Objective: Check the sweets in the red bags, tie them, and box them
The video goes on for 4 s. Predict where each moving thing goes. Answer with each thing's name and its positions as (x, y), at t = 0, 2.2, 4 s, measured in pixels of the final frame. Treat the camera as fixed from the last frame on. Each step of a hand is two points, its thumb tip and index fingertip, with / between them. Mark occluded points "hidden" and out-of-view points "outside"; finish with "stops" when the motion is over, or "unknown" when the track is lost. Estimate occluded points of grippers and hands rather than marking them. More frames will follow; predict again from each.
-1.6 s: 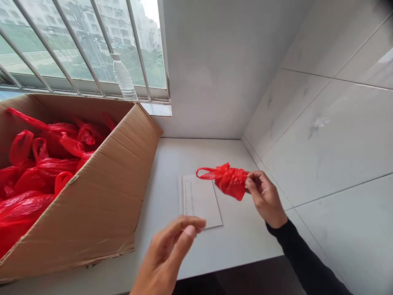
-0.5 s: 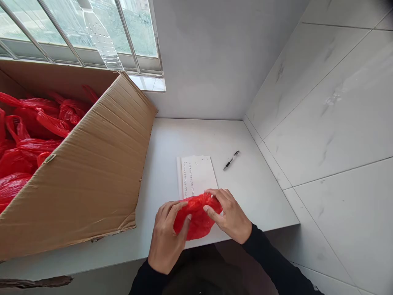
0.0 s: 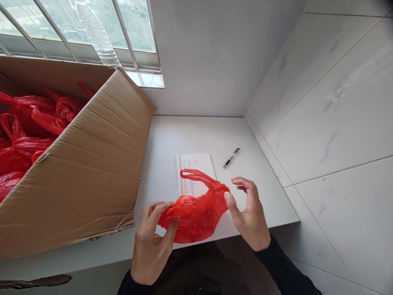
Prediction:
red flower-patterned sweet packet: hidden (199, 226) (208, 224)
left hand: (175, 215)/(176, 205) (181, 222)/(176, 216) (184, 220)/(178, 207)
right hand: (229, 196)/(233, 186) (217, 219)/(214, 216) (222, 207)/(220, 210)

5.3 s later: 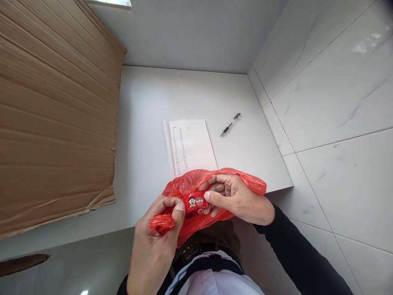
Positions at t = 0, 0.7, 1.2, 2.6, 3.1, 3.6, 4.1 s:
red plastic bag: (200, 197) (200, 195) (200, 194) (198, 202) (198, 203) (198, 202) (193, 205)
small red sweet with cartoon face: (195, 202) (195, 197) (197, 194) (182, 196) (182, 197) (193, 201) hidden
small red sweet with cartoon face: hidden hidden hidden (200, 191) (200, 192) (206, 197) hidden
red flower-patterned sweet packet: hidden (208, 196) (207, 204) hidden hidden hidden (195, 205)
left hand: (184, 203)/(183, 217) (186, 199)/(184, 211) (190, 197)/(188, 209) (173, 198)/(173, 205) (171, 199)/(173, 204) (179, 203)/(179, 203) (175, 204)/(165, 187)
right hand: (202, 196)/(200, 193) (225, 180)/(218, 181) (218, 187)/(204, 185) (208, 188)/(211, 194) (209, 190)/(212, 194) (213, 190)/(217, 194) (207, 199)/(200, 195)

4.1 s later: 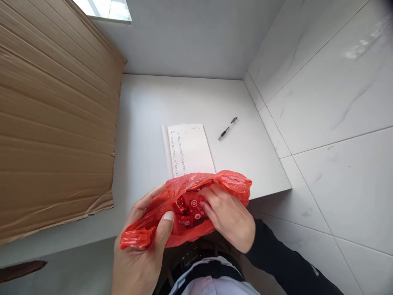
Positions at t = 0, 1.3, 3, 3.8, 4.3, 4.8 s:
red plastic bag: (190, 208) (184, 209) stops
red sweet packet with white lettering: hidden hidden (195, 211) (197, 210) (203, 186) hidden
left hand: (172, 207)/(163, 191) (164, 213)/(157, 192) (162, 215)/(153, 191) (161, 220)/(151, 192) (163, 220)/(154, 193) (164, 216)/(156, 192)
right hand: (205, 202)/(198, 198) (213, 203)/(208, 198) (202, 193)/(197, 190) (196, 205)/(193, 203) (203, 186)/(206, 186) (203, 211)/(198, 201)

